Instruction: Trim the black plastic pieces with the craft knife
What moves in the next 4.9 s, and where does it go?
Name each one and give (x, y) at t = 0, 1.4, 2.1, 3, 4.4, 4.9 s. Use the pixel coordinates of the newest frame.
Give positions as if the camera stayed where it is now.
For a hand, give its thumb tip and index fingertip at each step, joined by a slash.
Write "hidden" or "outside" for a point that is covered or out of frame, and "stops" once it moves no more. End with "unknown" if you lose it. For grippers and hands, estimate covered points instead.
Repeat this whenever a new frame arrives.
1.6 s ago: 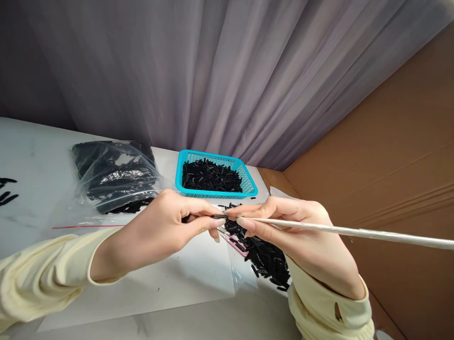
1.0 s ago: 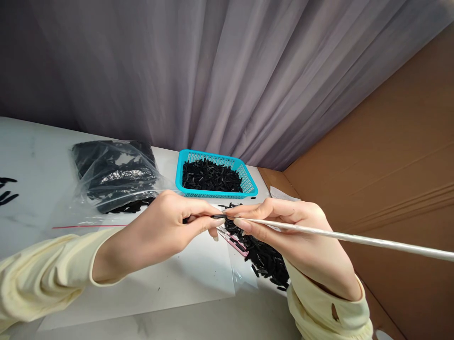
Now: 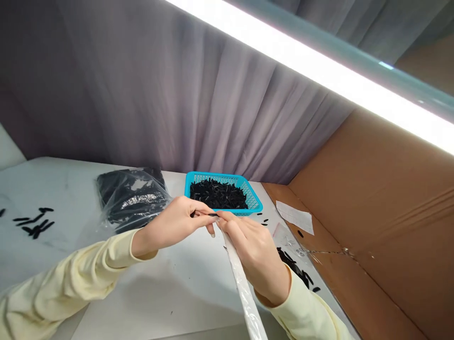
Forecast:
craft knife with white wrapped handle: (240, 279) (312, 221) (257, 282) (314, 221) (313, 224) (236, 261)
small black plastic piece: (212, 214) (221, 221) (215, 215) (218, 218) hidden hidden
left hand: (217, 218)/(217, 229) (227, 224)/(224, 238) (221, 218)/(223, 229) (224, 222)/(222, 238) (210, 192)/(209, 201) (221, 200)/(233, 216)
right hand: (228, 225)/(219, 234) (244, 223)/(247, 230) (234, 232)/(221, 238) (243, 212)/(243, 222) (252, 202)/(244, 208) (213, 233)/(208, 228)

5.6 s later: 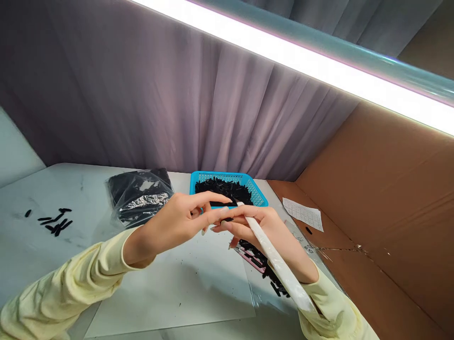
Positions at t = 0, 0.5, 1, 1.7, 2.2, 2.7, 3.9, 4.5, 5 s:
craft knife with white wrapped handle: (273, 257) (261, 262) (273, 262) (284, 262) (289, 256) (293, 263) (291, 256) (321, 236) (329, 255)
small black plastic piece: (226, 219) (225, 226) (225, 220) (226, 214) (226, 212) (227, 213) (218, 221) (215, 224) (216, 225)
left hand: (225, 210)/(230, 207) (223, 224)/(231, 225) (220, 219)/(222, 224) (221, 212)/(227, 222) (219, 213)/(229, 212) (219, 212)/(228, 210) (218, 210)/(199, 245) (215, 212)/(197, 250) (215, 212)/(196, 251)
right hand: (223, 221)/(217, 224) (218, 235)/(217, 228) (234, 221)/(226, 210) (238, 214)/(228, 205) (238, 214)/(227, 200) (237, 216)/(231, 198) (239, 203)/(224, 200) (237, 223)/(234, 220) (235, 234)/(232, 232)

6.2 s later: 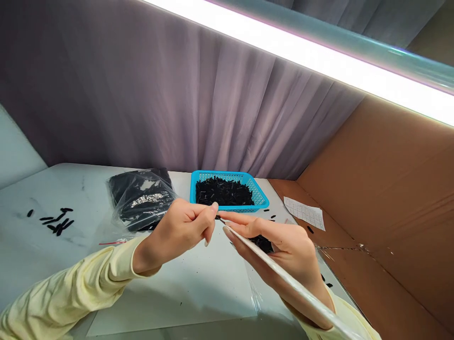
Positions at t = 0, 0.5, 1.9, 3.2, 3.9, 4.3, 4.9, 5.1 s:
craft knife with white wrapped handle: (280, 272) (247, 277) (340, 257) (363, 246) (243, 260) (235, 249) (256, 255) (256, 258)
small black plastic piece: (217, 217) (216, 214) (223, 227) hidden hidden hidden hidden hidden
small black plastic piece: hidden hidden hidden hidden (212, 226) (214, 222) (228, 208) (226, 213)
left hand: (216, 204)/(202, 243) (216, 201)/(204, 239) (221, 215)/(201, 244) (215, 193)/(206, 197) (215, 201)/(226, 205) (216, 204)/(226, 203) (229, 199)/(214, 234) (230, 201)/(210, 231)
right hand: (233, 233)/(229, 243) (230, 241)/(214, 237) (240, 233)/(240, 241) (275, 189)/(274, 189) (214, 233)/(215, 215) (226, 224)/(215, 223) (234, 207)/(232, 219) (227, 217)/(227, 218)

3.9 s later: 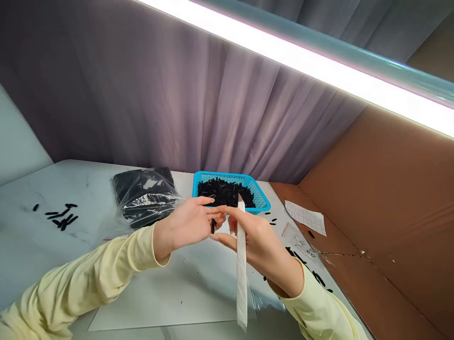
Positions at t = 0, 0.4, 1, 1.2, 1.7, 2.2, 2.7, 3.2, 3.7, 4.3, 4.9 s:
craft knife with white wrapped handle: (242, 260) (235, 250) (255, 256) (254, 258) (258, 248) (260, 250) (303, 244) (300, 259) (301, 258) (298, 259) (256, 224)
small black plastic piece: (213, 226) (215, 222) (229, 209) (227, 213) (237, 210) (233, 210) (228, 211) (229, 213) (228, 214) (227, 214) hidden
left hand: (216, 201)/(227, 206) (217, 205)/(227, 204) (230, 200)/(214, 233) (231, 202)/(210, 230) (232, 199)/(211, 235) (231, 203)/(212, 232) (226, 203)/(207, 230) (225, 205)/(210, 234) (221, 208)/(206, 234) (222, 206)/(208, 231) (210, 199)/(215, 195)
right hand: (215, 233)/(216, 215) (226, 225)/(216, 223) (235, 208)/(233, 219) (228, 217)/(227, 218) (233, 214)/(231, 208) (232, 207)/(232, 220) (236, 202)/(231, 227) (235, 207)/(235, 230) (235, 207)/(234, 229) (236, 208)/(236, 225) (242, 193)/(238, 202)

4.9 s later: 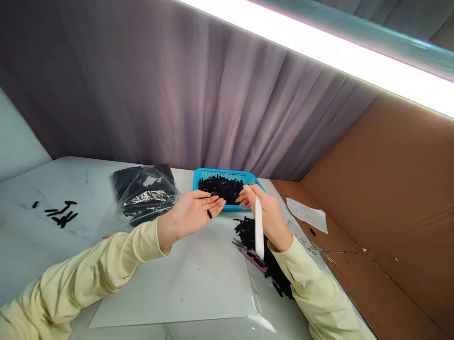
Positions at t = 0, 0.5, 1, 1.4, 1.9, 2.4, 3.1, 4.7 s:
craft knife with white wrapped handle: (259, 223) (235, 271) (267, 268) (270, 270) (275, 269) (272, 269) (263, 267) hidden
small black plastic piece: (209, 214) (213, 214) (232, 206) (227, 212) (229, 213) (230, 211) (230, 215) hidden
left hand: (211, 197)/(216, 193) (214, 194)/(232, 191) (225, 191)/(226, 218) (224, 200)/(213, 233) (225, 204)/(208, 228) (223, 202)/(210, 230) (222, 210)/(213, 230) unknown
right hand: (244, 190)/(240, 200) (219, 221)/(218, 230) (239, 212)/(237, 226) (235, 214)/(232, 232) (237, 214)/(233, 231) (236, 216)/(236, 231) (237, 223)/(232, 227) (156, 232)/(151, 222)

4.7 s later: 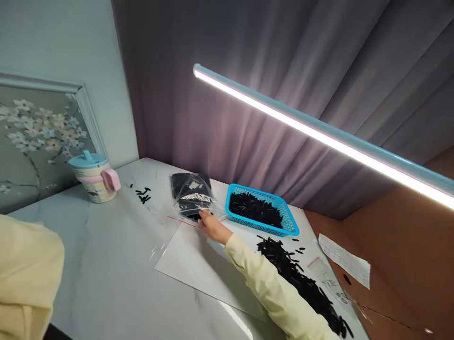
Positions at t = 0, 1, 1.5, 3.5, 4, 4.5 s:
right hand: (198, 222)/(195, 214) (177, 177)/(182, 171) (175, 179)/(179, 172) (188, 193)/(192, 189) (190, 193)/(196, 191) (190, 198)/(193, 196)

